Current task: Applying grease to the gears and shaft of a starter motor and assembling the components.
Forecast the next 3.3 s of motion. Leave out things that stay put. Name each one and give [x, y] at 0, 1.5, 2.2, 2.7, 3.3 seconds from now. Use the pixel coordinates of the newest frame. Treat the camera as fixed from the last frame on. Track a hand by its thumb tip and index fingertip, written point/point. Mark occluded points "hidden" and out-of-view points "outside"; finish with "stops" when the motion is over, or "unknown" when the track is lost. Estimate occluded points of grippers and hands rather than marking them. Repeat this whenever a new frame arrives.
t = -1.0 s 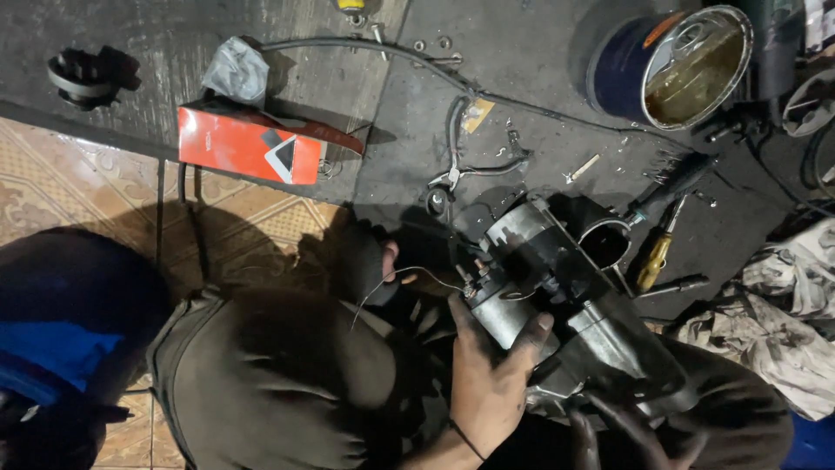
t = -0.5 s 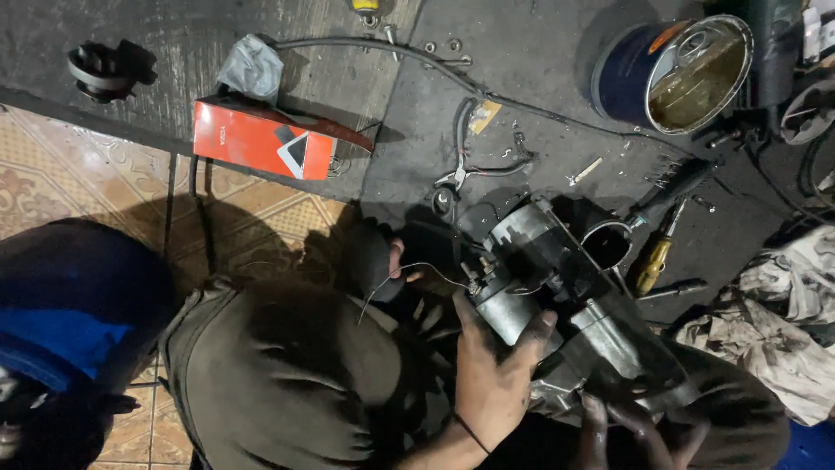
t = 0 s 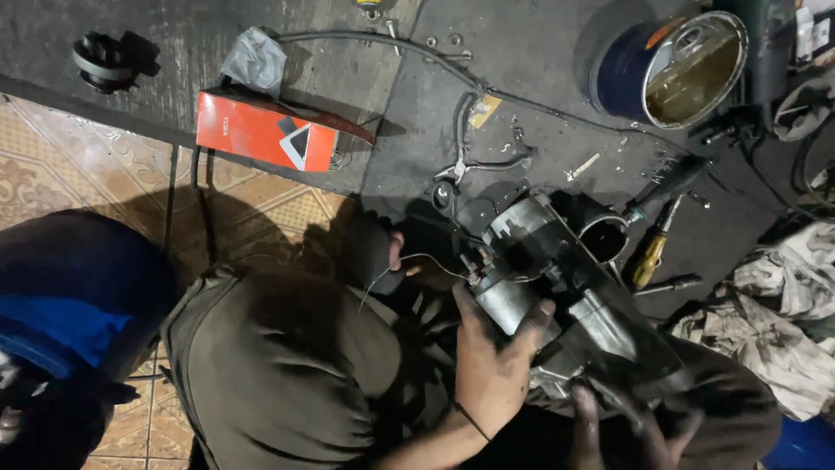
left hand: [549, 312]/[501, 276] [524, 289]/[489, 264] [534, 288]/[484, 267] [543, 291]/[483, 269] [525, 292]/[485, 268]
right hand: [576, 397]/[597, 394] [561, 366]/[583, 358] [568, 355]/[583, 369] [560, 352]/[592, 357] [565, 368]/[588, 360]

